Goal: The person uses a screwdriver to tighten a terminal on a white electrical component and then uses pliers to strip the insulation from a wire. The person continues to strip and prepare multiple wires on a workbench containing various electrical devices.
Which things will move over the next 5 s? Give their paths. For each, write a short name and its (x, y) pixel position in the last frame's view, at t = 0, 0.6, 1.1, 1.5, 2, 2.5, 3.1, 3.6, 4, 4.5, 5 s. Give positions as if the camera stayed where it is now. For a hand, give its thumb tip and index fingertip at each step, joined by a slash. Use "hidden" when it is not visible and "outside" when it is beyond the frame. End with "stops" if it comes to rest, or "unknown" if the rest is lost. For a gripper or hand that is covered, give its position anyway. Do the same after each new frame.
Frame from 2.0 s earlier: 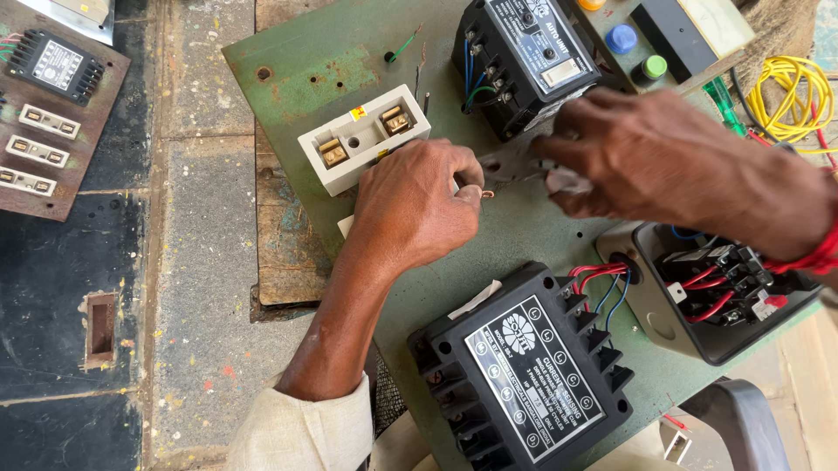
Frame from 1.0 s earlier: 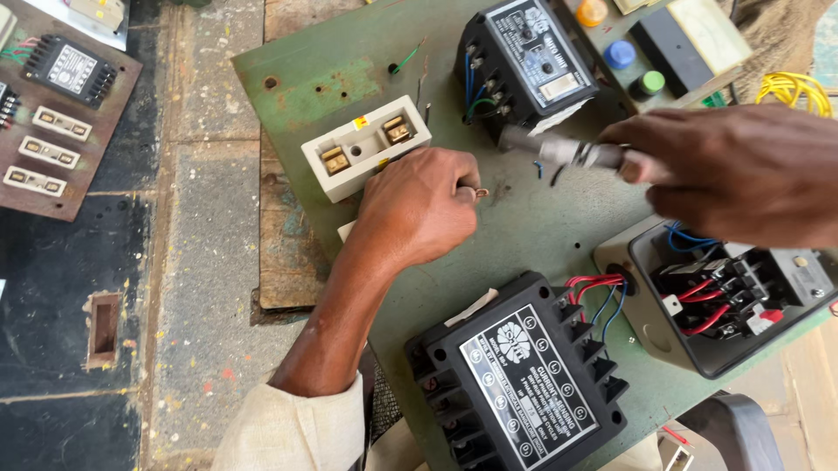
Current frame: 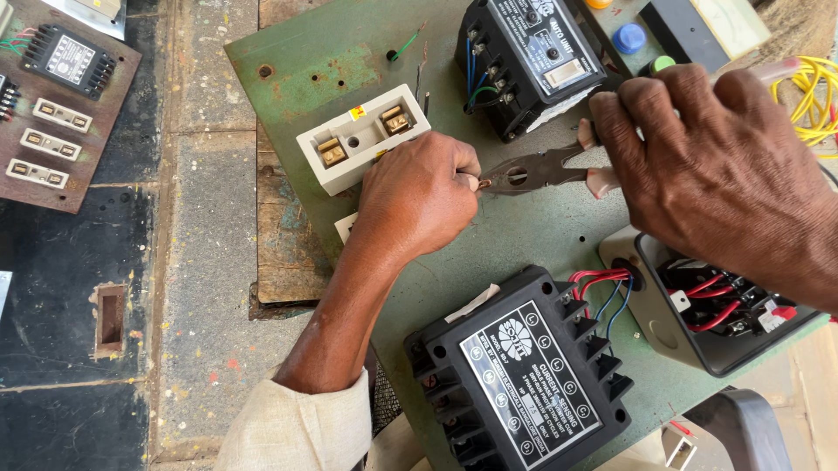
pliers with pink handles: (580, 162) (580, 171) (541, 180) stops
green-handled screwdriver with yellow shaft: (744, 107) (744, 107) (744, 107) (744, 107) (734, 90) (795, 19) (508, 15) (445, 57) (447, 74) (460, 99) (446, 128)
short blue wire with bare copper tip: (481, 184) (481, 185) (483, 187) (479, 170) (470, 175) (463, 202) stops
left hand: (469, 183)/(476, 180) (460, 187)/(468, 190) (474, 194)/(477, 179) (464, 171)/(465, 173) (458, 167)/(464, 152) (463, 170)/(474, 149) (448, 190)/(455, 172) (434, 188)/(433, 168) (433, 189)/(435, 172) (435, 193)/(441, 174) (440, 180)/(431, 178)
right hand: (621, 161)/(609, 85) (618, 186)/(604, 113) (564, 193)/(580, 168) (753, 85)/(758, 81) (741, 122)/(736, 118) outside (487, 11)/(495, 22) (417, 109)/(432, 69) (425, 126)/(442, 91) (444, 147)/(451, 119) (421, 211)/(414, 134)

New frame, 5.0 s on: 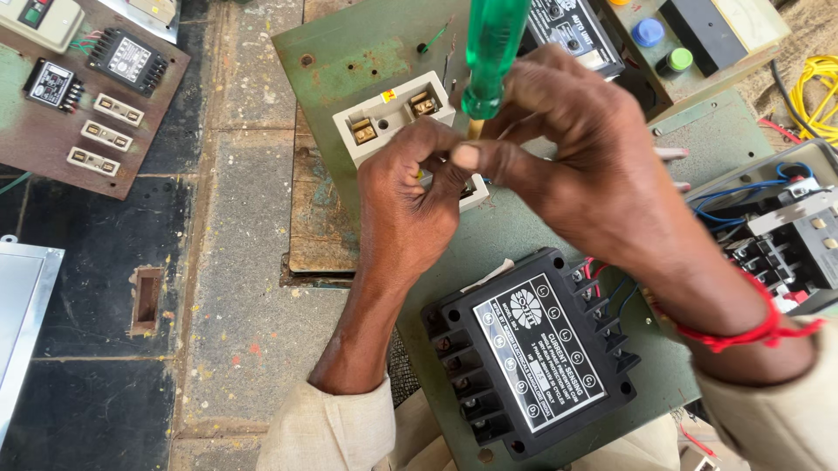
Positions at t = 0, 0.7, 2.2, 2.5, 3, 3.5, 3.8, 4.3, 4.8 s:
green-handled screwdriver with yellow shaft: (483, 94) (494, 79) (502, 78) (501, 82) (497, 72) (494, 72) (485, 82) (490, 82) (485, 73)
left hand: (473, 151)/(465, 149) (485, 153)/(485, 132) (480, 158)/(488, 145) (478, 155)/(487, 146) (472, 157)/(477, 145) (474, 156)/(470, 151) (474, 156)/(468, 150) (479, 156)/(469, 152) (464, 157)/(474, 143)
right hand: (459, 164)/(456, 93) (465, 131)/(475, 114) (457, 144)/(491, 114) (451, 148)/(496, 116) (462, 140)/(471, 99) (465, 153)/(469, 108) (462, 152)/(467, 125) (459, 158)/(468, 128) (458, 159)/(467, 119)

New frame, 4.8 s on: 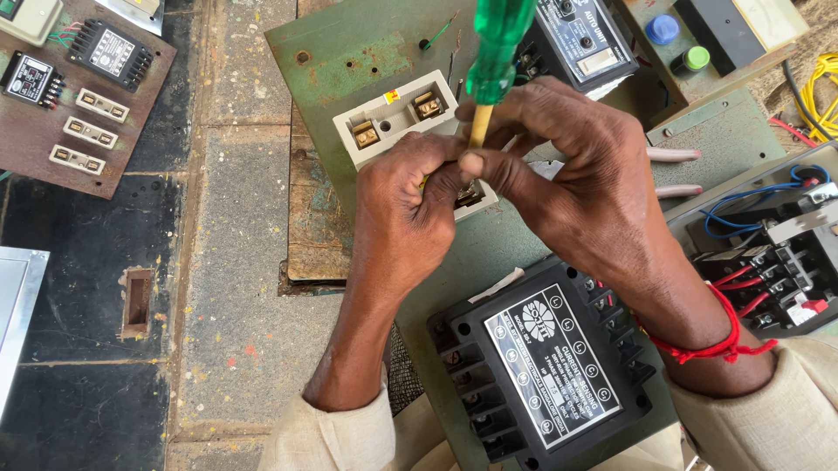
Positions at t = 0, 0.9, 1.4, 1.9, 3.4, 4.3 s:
green-handled screwdriver with yellow shaft: (490, 79) (500, 87) (516, 94) (517, 86) (415, 57) (409, 59)
short blue wire with bare copper tip: hidden hidden hidden (500, 181) (495, 173) (489, 156)
left hand: (464, 162)/(475, 148) (469, 163)/(477, 150) (486, 166)/(476, 153) (480, 165)/(486, 143) (470, 149)/(465, 142) (475, 152)/(467, 143)
right hand: (460, 167)/(469, 126) (464, 162)/(472, 123) (460, 160)/(461, 127) (469, 144)/(468, 117) (505, 189)/(495, 162) (488, 157)/(478, 159)

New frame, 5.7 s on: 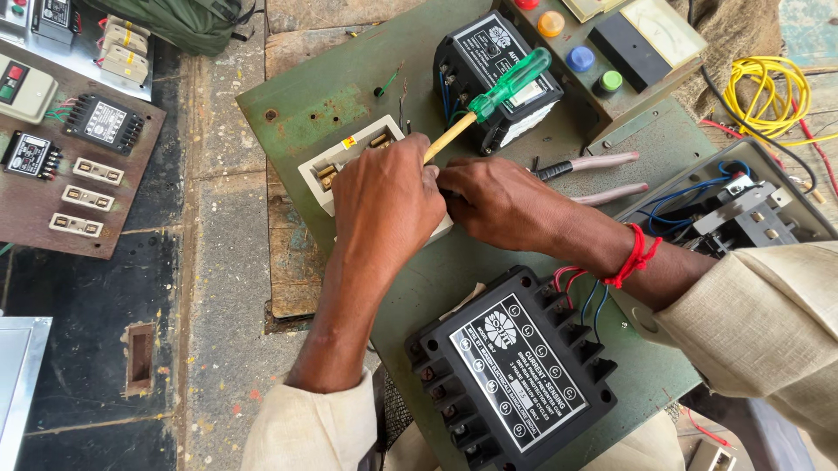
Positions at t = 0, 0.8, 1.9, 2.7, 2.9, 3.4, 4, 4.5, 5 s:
green-handled screwdriver with yellow shaft: (486, 103) (493, 106) (468, 92) stops
left hand: (432, 171)/(421, 168) (434, 181)/(427, 178) (438, 176)/(430, 183) stops
right hand: (455, 206)/(450, 197) (453, 190)/(454, 186) (466, 213)/(443, 198) (476, 218)/(477, 207) (468, 213)/(472, 200) (461, 216)/(446, 207) (455, 213)/(446, 202) stops

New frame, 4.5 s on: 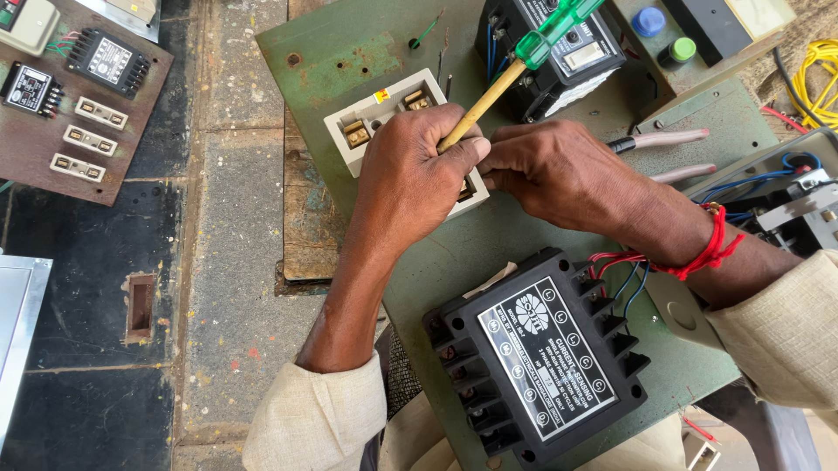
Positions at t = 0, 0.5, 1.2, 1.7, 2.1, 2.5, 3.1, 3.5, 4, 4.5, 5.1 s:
pliers with pink handles: (622, 152) (622, 152) (622, 152) (622, 152) (626, 149) (617, 145) (577, 197) stops

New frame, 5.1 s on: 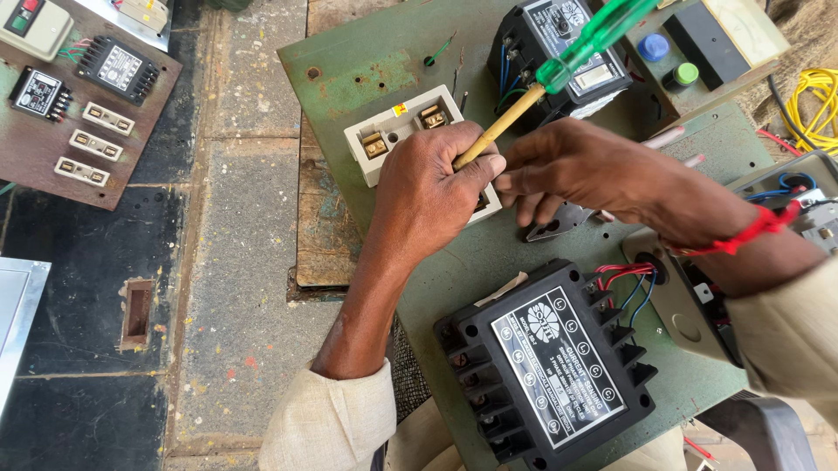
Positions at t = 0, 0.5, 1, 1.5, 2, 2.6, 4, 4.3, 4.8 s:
green-handled screwdriver with yellow shaft: (555, 73) (546, 48) (512, 74) (505, 82) (509, 88) (496, 87) (542, 108) stops
left hand: (501, 158)/(484, 172) (508, 163)/(503, 148) (496, 166)/(500, 149) (490, 166)/(495, 153) (495, 168)/(497, 155) (495, 168)/(484, 159) (448, 197)/(503, 181) (453, 192)/(494, 195) (454, 189)/(494, 201)
right hand: (506, 185)/(492, 185) (506, 85)/(511, 63) (484, 111)/(482, 50) (481, 128)/(485, 75) (482, 131)/(486, 88) (510, 129)/(545, 56) (531, 88)/(563, 1) (548, 85)/(577, 22) (548, 96)/(587, 13)

